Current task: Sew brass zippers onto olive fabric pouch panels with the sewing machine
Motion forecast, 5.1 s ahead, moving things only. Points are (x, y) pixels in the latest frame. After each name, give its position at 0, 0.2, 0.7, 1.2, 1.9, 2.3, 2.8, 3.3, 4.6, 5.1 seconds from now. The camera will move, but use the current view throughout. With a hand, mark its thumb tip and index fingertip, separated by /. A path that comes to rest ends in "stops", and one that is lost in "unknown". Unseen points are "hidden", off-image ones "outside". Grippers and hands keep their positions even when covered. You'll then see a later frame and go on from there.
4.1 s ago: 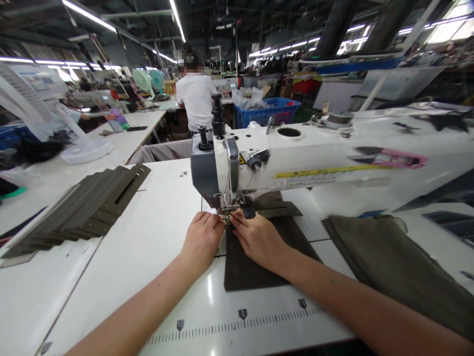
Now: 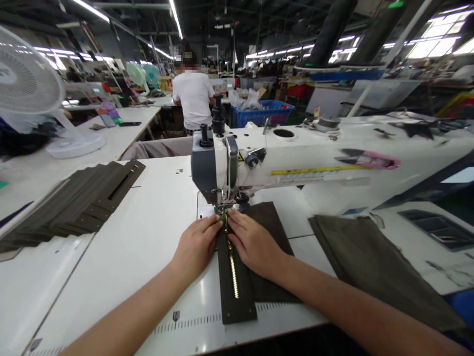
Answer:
olive fabric pouch panel with brass zipper: (256, 259) (251, 260) (252, 257) (254, 256) (253, 251) (256, 250) (256, 246) (252, 230) (250, 224) (250, 220)
left hand: (215, 233)/(223, 224) (218, 233)/(226, 227) (219, 232)/(227, 226) (213, 234)/(223, 226) (219, 239)/(228, 232) (217, 248)/(228, 242) (219, 251)/(227, 246) (220, 234)/(227, 229) (214, 241)/(223, 227) (217, 237)/(228, 226)
right hand: (232, 233)/(228, 220) (228, 235)/(223, 218) (228, 233)/(225, 217) (226, 240)/(225, 231) (233, 244)/(224, 226) (232, 295)/(224, 264) (238, 278)/(227, 267) (232, 257)/(223, 247) (228, 223)/(230, 216) (225, 258)/(224, 231)

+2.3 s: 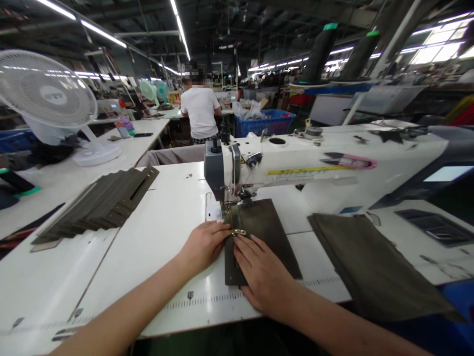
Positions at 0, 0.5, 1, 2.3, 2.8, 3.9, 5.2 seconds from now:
olive fabric pouch panel with brass zipper: (258, 240) (258, 236) (255, 224) (253, 219) (253, 215) (253, 211) (248, 206)
left hand: (225, 238)/(234, 234) (227, 240)/(234, 237) (227, 227)/(233, 223) (222, 234)/(230, 222) (225, 230)/(234, 221) (226, 228)/(230, 227) (224, 220)/(228, 220)
right hand: (238, 277)/(231, 252) (243, 262)/(233, 254) (238, 246)/(230, 239) (234, 218)/(236, 213) (231, 247)/(231, 225) (235, 230)/(229, 227) (238, 218)/(230, 215)

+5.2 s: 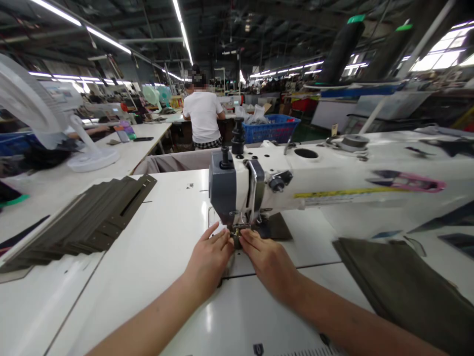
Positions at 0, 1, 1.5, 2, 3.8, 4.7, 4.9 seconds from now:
olive fabric pouch panel with brass zipper: (261, 228) (258, 226) (275, 232) (281, 244) (287, 270) (283, 257) (283, 257)
left hand: (232, 247)/(236, 245) (231, 239)/(233, 240) (259, 281)/(260, 250) (253, 262)/(256, 273) (242, 262)/(247, 256) (234, 246)/(238, 245) (234, 243)/(237, 244)
right hand: (250, 244)/(238, 238) (245, 238)/(237, 237) (280, 258)/(273, 261) (253, 275)/(241, 273) unknown

